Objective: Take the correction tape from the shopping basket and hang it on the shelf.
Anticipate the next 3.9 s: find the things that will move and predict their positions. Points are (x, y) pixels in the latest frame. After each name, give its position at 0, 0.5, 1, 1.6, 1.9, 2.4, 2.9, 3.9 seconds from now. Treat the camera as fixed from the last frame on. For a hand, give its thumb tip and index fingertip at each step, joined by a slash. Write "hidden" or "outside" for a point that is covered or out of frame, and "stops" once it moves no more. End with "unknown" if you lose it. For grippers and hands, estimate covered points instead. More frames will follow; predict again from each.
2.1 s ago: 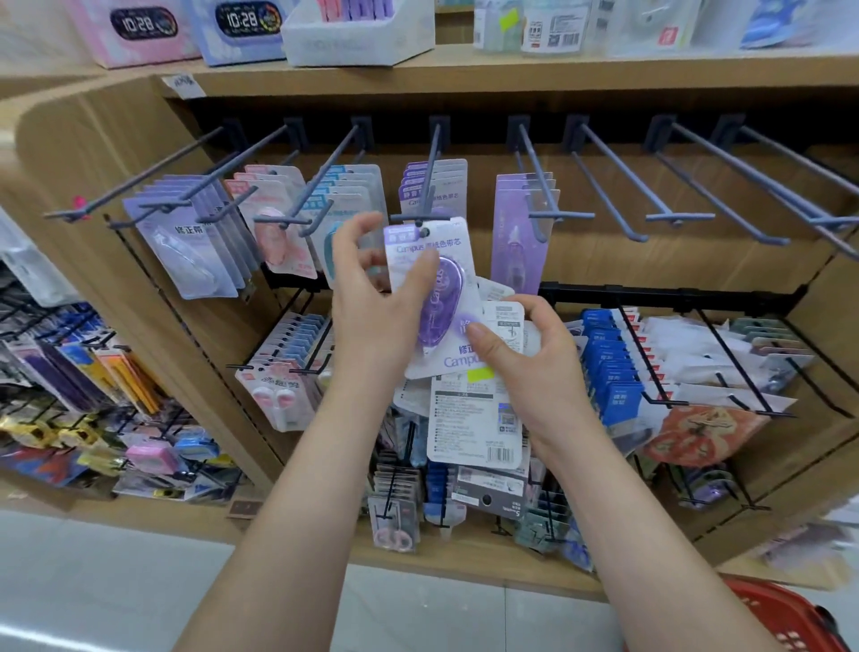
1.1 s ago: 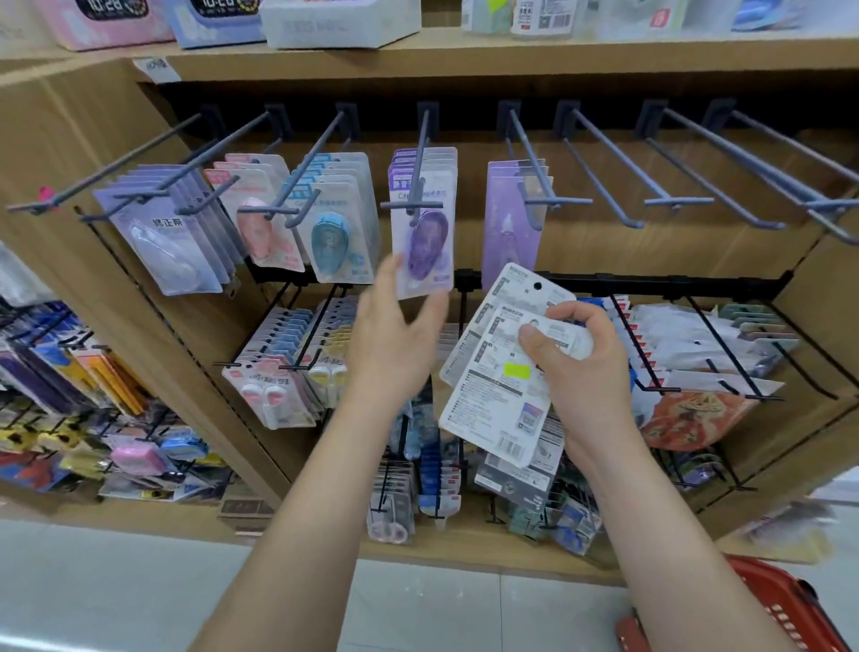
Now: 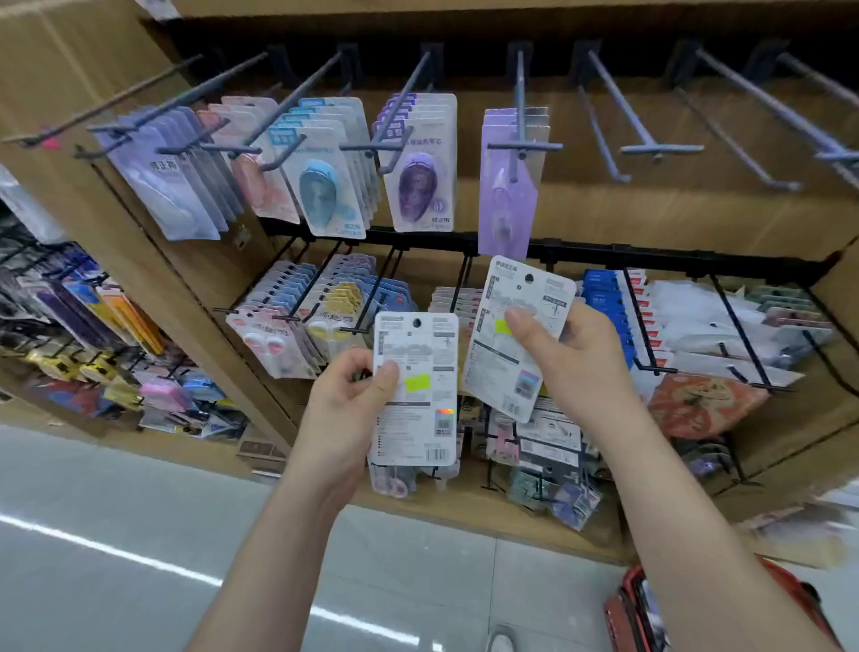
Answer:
green Campus correction tape pack: (415, 389) (446, 451) (425, 383) (439, 332) (503, 351) (452, 350) (349, 294) (597, 246)
green Campus correction tape pack: (517, 337) (480, 403) (461, 359) (530, 357) (539, 372) (503, 343) (442, 356) (639, 317)
long pink MONO correction tape pack: (553, 423) (544, 374) (559, 415) (546, 455) (560, 447) (539, 448) (476, 435) (640, 402)
left hand: (399, 364)/(397, 371) (480, 358)/(491, 390) (448, 337)/(463, 353) (427, 342)/(407, 274) (474, 369)/(496, 336) (410, 293)/(426, 297) (314, 272)/(302, 228) (561, 277)/(555, 272)
right hand: (508, 305)/(502, 297) (480, 391)/(462, 395) (488, 352)/(488, 317) (512, 341)/(511, 313) (507, 339)/(510, 338) (459, 350)/(462, 281) (394, 307)/(389, 296) (638, 220)/(628, 258)

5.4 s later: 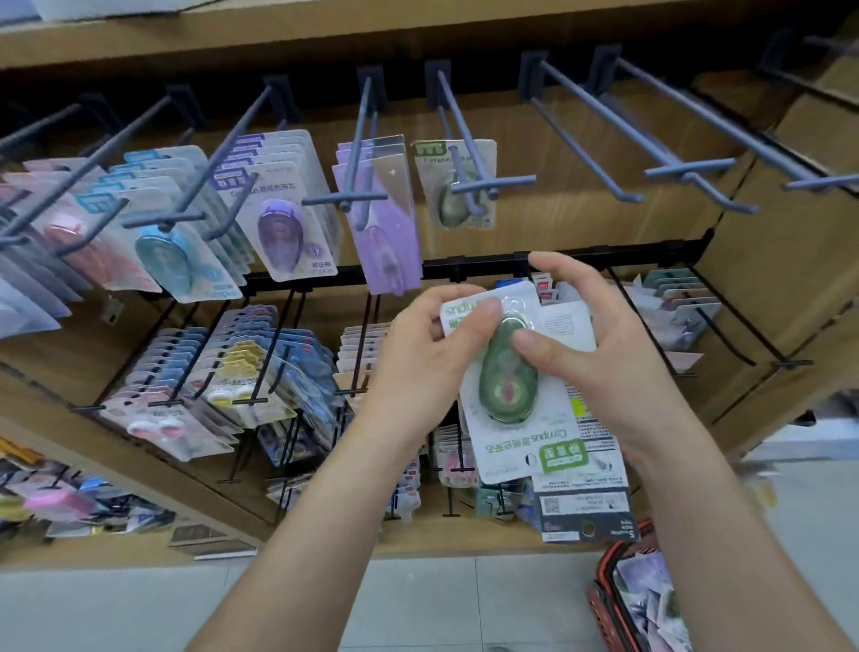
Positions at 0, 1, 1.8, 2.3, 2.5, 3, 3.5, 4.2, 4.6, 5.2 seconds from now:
green Campus correction tape pack: (513, 380) (496, 322) (483, 299) (485, 261) (477, 243) (451, 203) stops
long pink MONO correction tape pack: (585, 437) (576, 405) (574, 415) (545, 416) (534, 399) (548, 333) (506, 369) (615, 291) (620, 286) (624, 295)
left hand: (492, 302)/(487, 300) (476, 309)/(475, 289) (473, 200)/(483, 213) (483, 288)/(439, 212) (480, 291)/(452, 216) (430, 324)/(463, 245) (458, 270)/(458, 282) (618, 218)/(635, 206) (639, 184)/(645, 172) (642, 190)/(649, 186)
right hand: (514, 331)/(530, 255) (524, 263)/(502, 252) (507, 251)/(488, 313) (501, 281)/(481, 295) (519, 282)/(498, 273) (579, 312)/(565, 276) (529, 333)/(493, 345) (600, 320)/(592, 288) (617, 299)/(591, 292) (632, 297)/(600, 298)

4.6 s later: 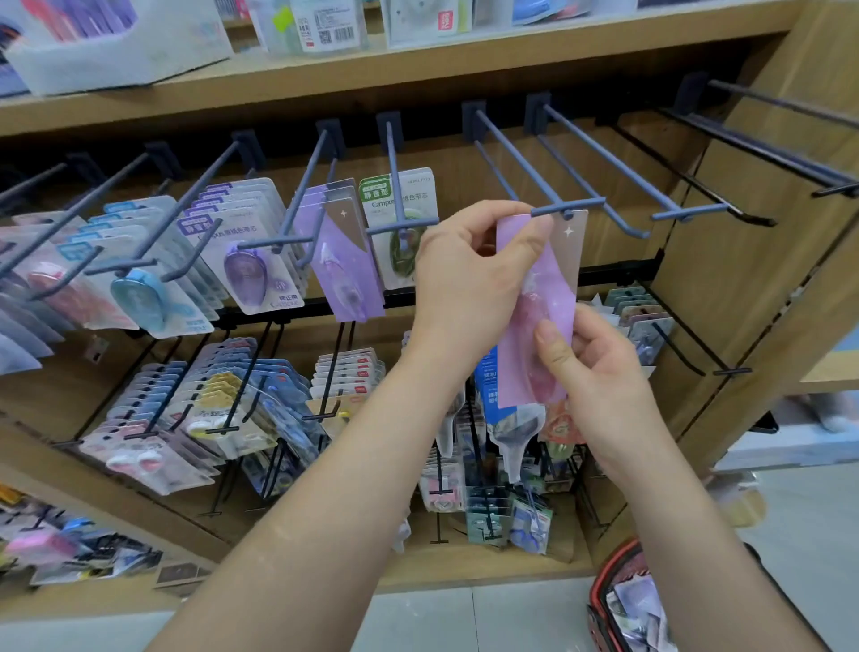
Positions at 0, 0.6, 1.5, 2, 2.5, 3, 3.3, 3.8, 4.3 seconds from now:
long pink MONO correction tape pack: (538, 307) (543, 314) (523, 284) (511, 248) (503, 240) stops
green Campus correction tape pack: hidden hidden hidden hidden (681, 630) (681, 630) (681, 630) (684, 630) outside
left hand: (543, 217)/(539, 208) (547, 222)/(550, 218) (496, 244)/(515, 225) (487, 234)/(494, 220) (564, 445)/(582, 447) (701, 644)/outside outside (691, 634)/(665, 620) outside/(697, 643)
right hand: (534, 319)/(517, 313) (543, 316)/(524, 318) (530, 331)/(527, 333) (545, 330)/(554, 298) (692, 511)/(676, 504) outside outside outside outside

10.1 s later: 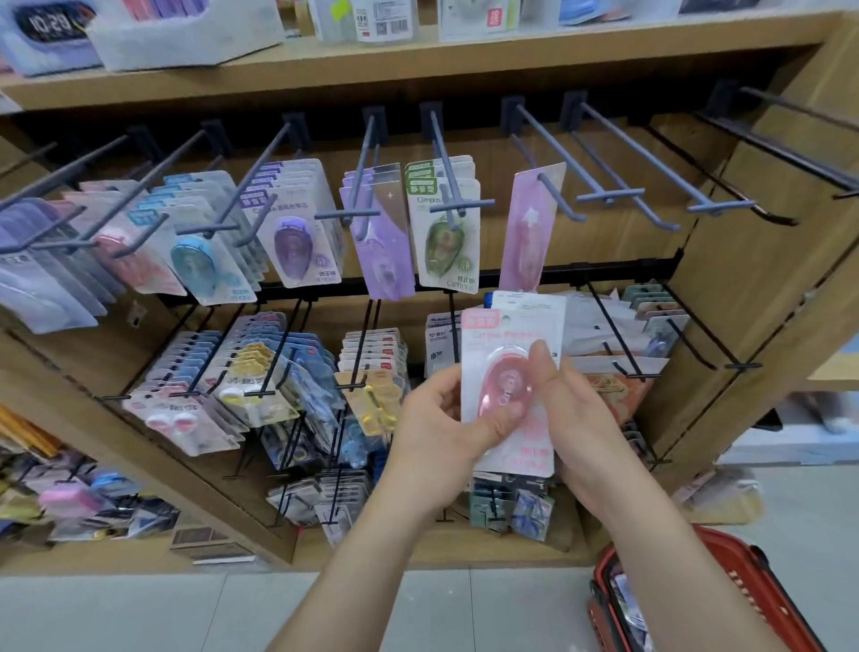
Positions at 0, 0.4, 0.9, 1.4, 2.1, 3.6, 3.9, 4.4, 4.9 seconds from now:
pink Campus correction tape pack: (509, 393) (459, 379) (473, 373) (419, 359) (461, 414) (444, 347) (461, 339) (497, 354) (499, 303)
long pink MONO correction tape pack: (534, 301) (542, 386) (515, 412) (440, 349) (487, 413) (487, 362) (509, 360) (562, 309) (558, 286)
long pink MONO correction tape pack: hidden (508, 391) (510, 453) (477, 414) (532, 406) (554, 244) (549, 202) stops
left hand: (522, 407)/(506, 366) (471, 368)/(426, 317) (486, 448)/(492, 376) (465, 382)/(470, 371) (491, 395)/(508, 403) (478, 348)/(496, 354) (496, 342)/(513, 354) (522, 339)/(531, 334) (515, 291)/(541, 273)
right hand: (532, 349)/(505, 334) (518, 365)/(583, 280) (513, 377)/(491, 347) (490, 402)/(490, 380) (507, 392)/(507, 356) (555, 288)/(586, 265) (523, 403)/(515, 378) (577, 351)/(566, 323) (587, 327)/(577, 319)

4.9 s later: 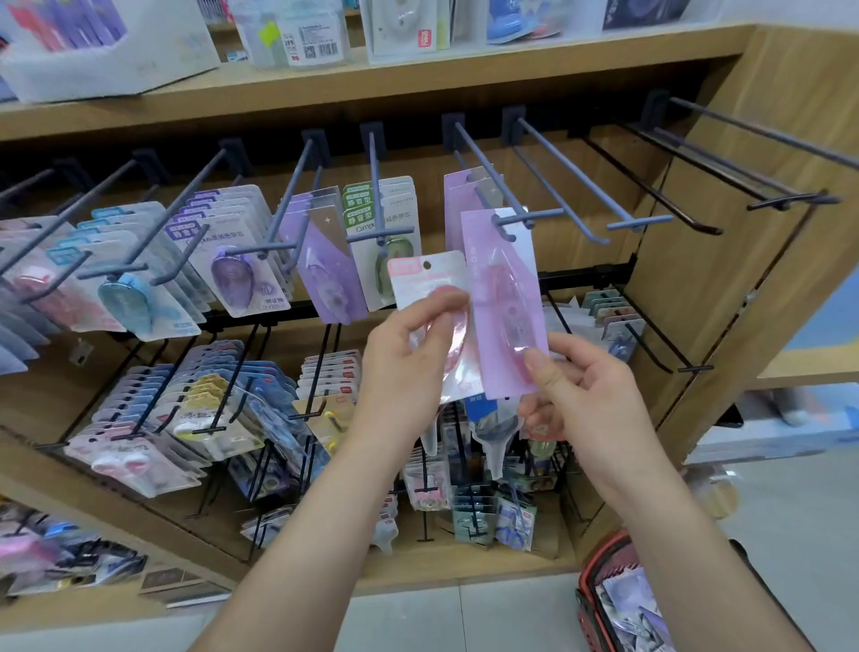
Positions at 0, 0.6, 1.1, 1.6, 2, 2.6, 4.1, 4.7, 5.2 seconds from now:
pink Campus correction tape pack: (438, 327) (451, 383) (388, 415) (186, 431) (3, 390) outside hidden hidden hidden
long pink MONO correction tape pack: (505, 302) (479, 252) (479, 252) (479, 252) hidden hidden hidden hidden hidden
left hand: (454, 313)/(477, 294) (454, 372)/(435, 334) (361, 370)/(370, 375) (119, 392)/(139, 391) outside outside outside (670, 645)/(680, 649) outside/(655, 649)
right hand: (526, 346)/(518, 337) (476, 340)/(458, 331) (388, 421)/(379, 418) (243, 442)/(241, 458) (89, 418)/(59, 420) (52, 386)/(37, 396) outside outside outside

